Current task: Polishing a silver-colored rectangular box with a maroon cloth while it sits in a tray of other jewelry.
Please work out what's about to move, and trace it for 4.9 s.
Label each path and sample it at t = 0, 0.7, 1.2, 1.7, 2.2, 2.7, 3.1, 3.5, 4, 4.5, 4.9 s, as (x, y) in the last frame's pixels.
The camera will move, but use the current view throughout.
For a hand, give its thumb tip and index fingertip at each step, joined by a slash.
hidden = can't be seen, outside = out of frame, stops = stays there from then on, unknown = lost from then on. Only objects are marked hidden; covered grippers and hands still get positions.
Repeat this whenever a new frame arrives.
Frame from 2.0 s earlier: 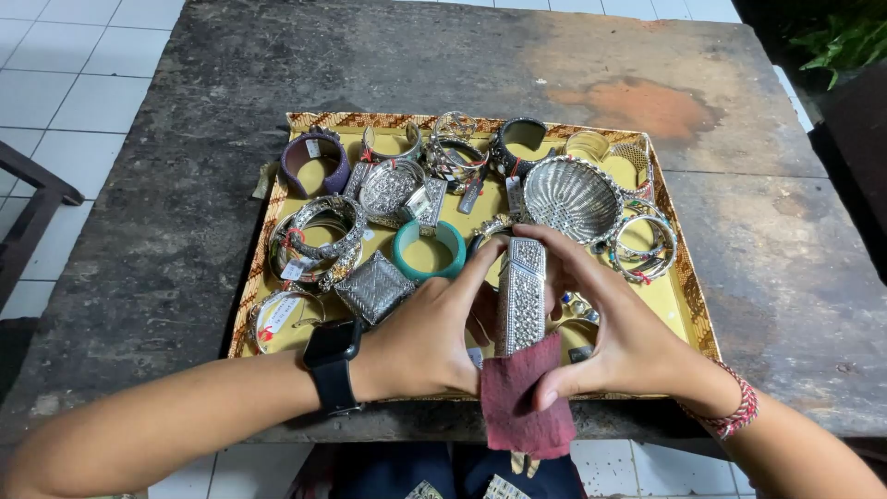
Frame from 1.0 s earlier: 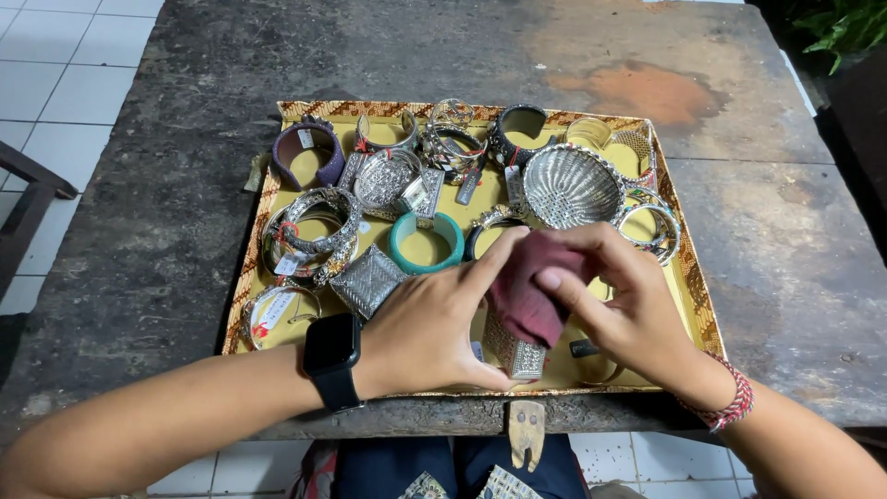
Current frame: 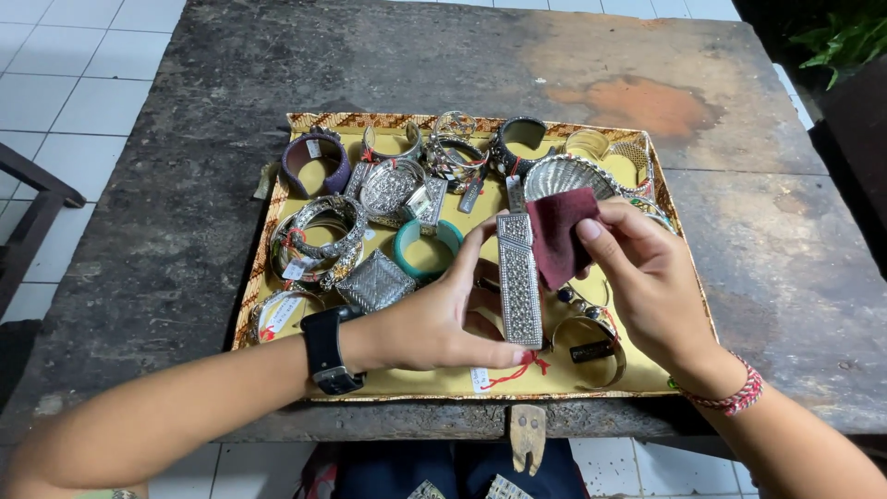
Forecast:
ornate silver rectangular box: (518, 280) (498, 279) (510, 292) (505, 298) (507, 302) (504, 305) (511, 305) (519, 306) (525, 316) (524, 319) (529, 312)
maroon polishing cloth: (561, 234) (583, 246) (571, 218) (533, 264) (512, 262) (522, 263) (528, 294) (535, 347) (551, 304) (555, 290) (562, 283)
left hand: (524, 356)/(502, 211) (505, 323)/(467, 225) (517, 327)/(518, 250) (518, 330)/(519, 278) (518, 336)/(532, 274) (511, 331)/(516, 264) (522, 340)/(508, 260) (515, 329)/(524, 274) (533, 345)/(527, 262) (519, 332)/(534, 274) (520, 330)/(532, 270)
right hand: (585, 230)/(568, 229) (620, 249)/(637, 242) (603, 228)/(609, 219) (550, 297)/(531, 263) (566, 295)/(526, 274) (554, 283)/(538, 250) (538, 319)/(513, 226) (547, 393)/(499, 339) (564, 327)/(511, 295) (565, 302)/(546, 318) (569, 279)/(536, 317)

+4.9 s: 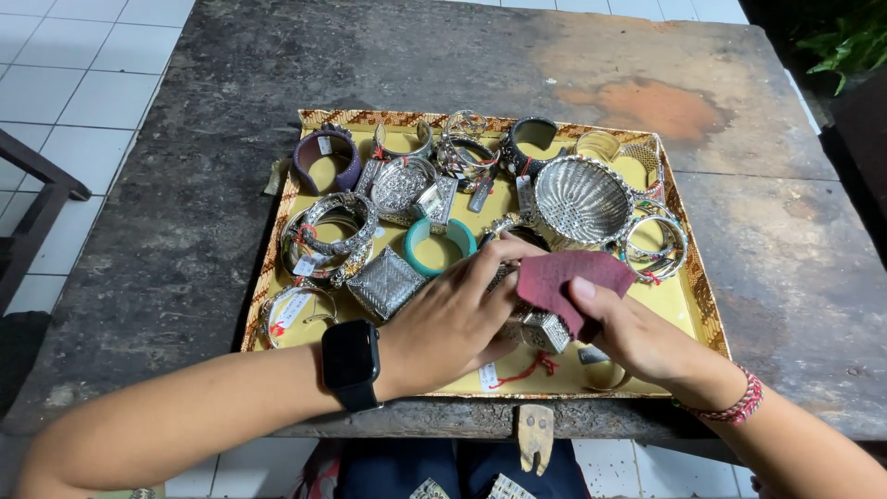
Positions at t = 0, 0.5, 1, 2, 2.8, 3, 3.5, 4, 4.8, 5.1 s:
ornate silver rectangular box: (535, 315) (534, 311) (529, 311) (547, 297) (530, 309) (553, 295) (549, 295) (549, 299) (513, 284) (507, 273)
maroon polishing cloth: (568, 286) (564, 287) (556, 287) (546, 306) (545, 286) (540, 324) (536, 332) (528, 346) (551, 327) (575, 319)
left hand: (525, 332)/(539, 273) (505, 336)/(517, 289) (531, 351)/(491, 313) (532, 340)/(543, 254) (535, 347)/(529, 274) (523, 349)/(549, 261) (528, 347)/(550, 261) (519, 336)/(549, 262) (506, 318)/(529, 238) (516, 307)/(515, 223)
right hand: (576, 282)/(541, 319) (575, 270)/(552, 310) (576, 258)/(523, 292) (558, 291)/(542, 328) (564, 272)/(514, 294) (555, 326)/(539, 340) (552, 329)/(535, 359) (550, 329)/(536, 341) (548, 296)/(557, 305) (550, 273)/(529, 282)

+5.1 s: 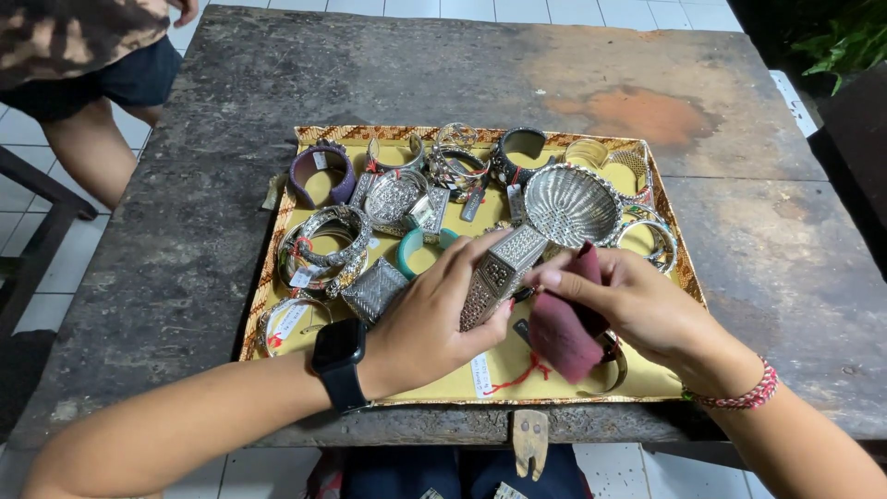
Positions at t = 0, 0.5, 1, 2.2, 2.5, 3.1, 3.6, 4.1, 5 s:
ornate silver rectangular box: (499, 277) (500, 306) (485, 293) (511, 293) (510, 280) (512, 266) (495, 251) (518, 295) (505, 262)
maroon polishing cloth: (568, 322) (598, 291) (517, 304) (515, 323) (508, 324) (514, 301) (519, 294) (518, 290) (518, 306)
left hand: (509, 310)/(506, 229) (518, 305)/(523, 288) (518, 359)/(454, 243) (518, 394)/(536, 338) (520, 373)/(480, 212) (517, 357)/(481, 211) (514, 332)/(464, 196) (521, 375)/(502, 228) (515, 350)/(473, 209)
right hand: (543, 277)/(523, 286) (563, 278)/(531, 249) (539, 346)/(521, 243) (533, 300)/(523, 239) (528, 316)/(529, 209) (559, 257)/(524, 243) (531, 310)/(538, 292) (539, 285)/(564, 277) (558, 256)/(528, 247)

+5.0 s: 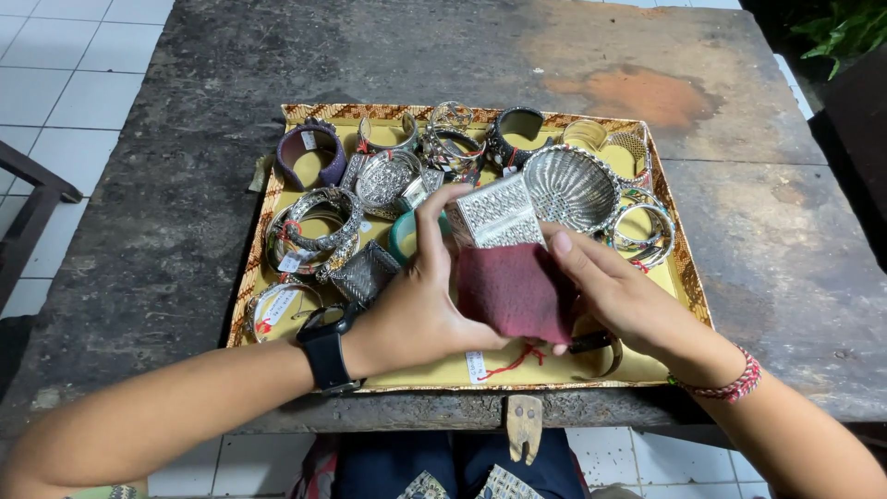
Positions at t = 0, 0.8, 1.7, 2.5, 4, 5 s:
ornate silver rectangular box: (503, 247) (508, 264) (473, 246) (485, 254) (510, 315) (522, 301)
maroon polishing cloth: (516, 291) (531, 220) (500, 228) (501, 233) (515, 259) (545, 244)
left hand: (513, 336)/(471, 191) (522, 341)/(481, 198) (508, 302)/(465, 187) (511, 324)/(473, 181) (515, 340)/(534, 295) (514, 337)/(528, 295)
right hand: (558, 240)/(526, 232) (561, 247)/(568, 233) (561, 290)/(520, 244) (561, 292)/(522, 253) (562, 273)/(537, 217) (585, 245)/(574, 186)

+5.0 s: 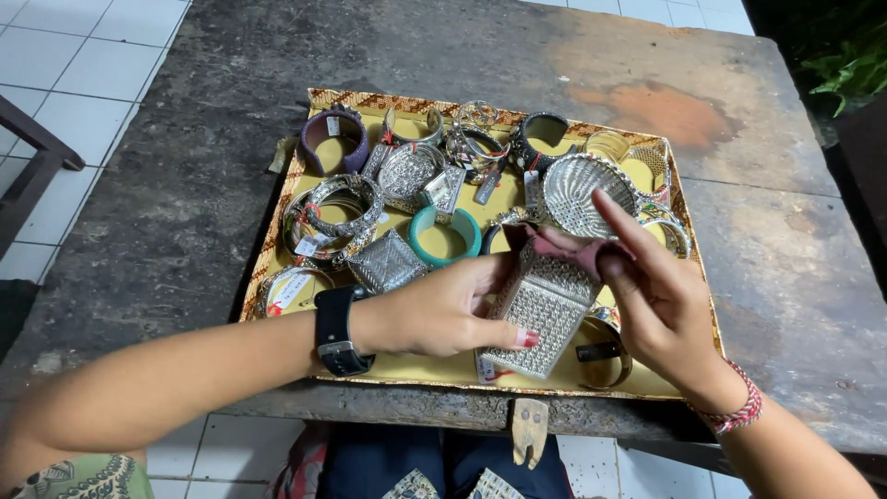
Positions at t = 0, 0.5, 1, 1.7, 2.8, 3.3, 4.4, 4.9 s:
ornate silver rectangular box: (541, 308) (510, 223) (511, 240) (499, 263) (512, 278) (525, 278) (531, 311) (527, 327)
maroon polishing cloth: (570, 252) (543, 223) (543, 211) (542, 281) (547, 249) (600, 204) (552, 277) (547, 286)
left hand: (531, 343)/(546, 302) (505, 246)/(492, 171) (505, 246)/(488, 181) (502, 231)/(515, 221) (504, 236)/(523, 197) (528, 289)/(517, 208) (537, 336)/(530, 267) (534, 345)/(507, 303)
right hand: (611, 257)/(605, 197) (606, 291)/(606, 232) (600, 289)/(602, 234) (589, 335)/(584, 301) (585, 283)/(582, 234) (645, 197)/(642, 217) (561, 273)/(540, 236) (546, 291)/(559, 275)

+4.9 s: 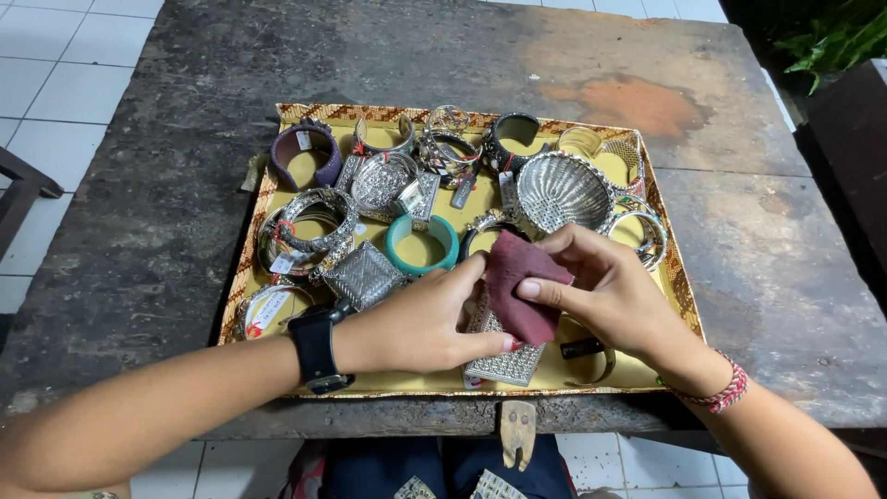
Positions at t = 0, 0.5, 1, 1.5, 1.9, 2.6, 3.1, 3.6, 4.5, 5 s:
ornate silver rectangular box: (507, 327) (505, 292) (503, 263) (491, 273) (493, 296) stops
maroon polishing cloth: (524, 286) (538, 263) (516, 223) (519, 252) (508, 271) (504, 274) (505, 280) (518, 273) (524, 270) (532, 278)
left hand: (515, 345)/(487, 305) (511, 309)/(508, 241) (506, 278)/(504, 214) (497, 293)/(495, 230) (493, 311)/(488, 236) (490, 314)/(487, 245) (495, 317)/(492, 252) (494, 318)/(482, 251) (497, 321)/(488, 255) (499, 318)/(494, 257)
right hand: (523, 291)/(535, 274) (537, 271)/(515, 217) (517, 223)/(507, 191) (528, 258)/(508, 200) (501, 281)/(519, 243) (498, 279)/(520, 253) (494, 282)/(516, 260) (518, 268)/(516, 258) (514, 266)/(494, 254) (515, 292)/(500, 247)

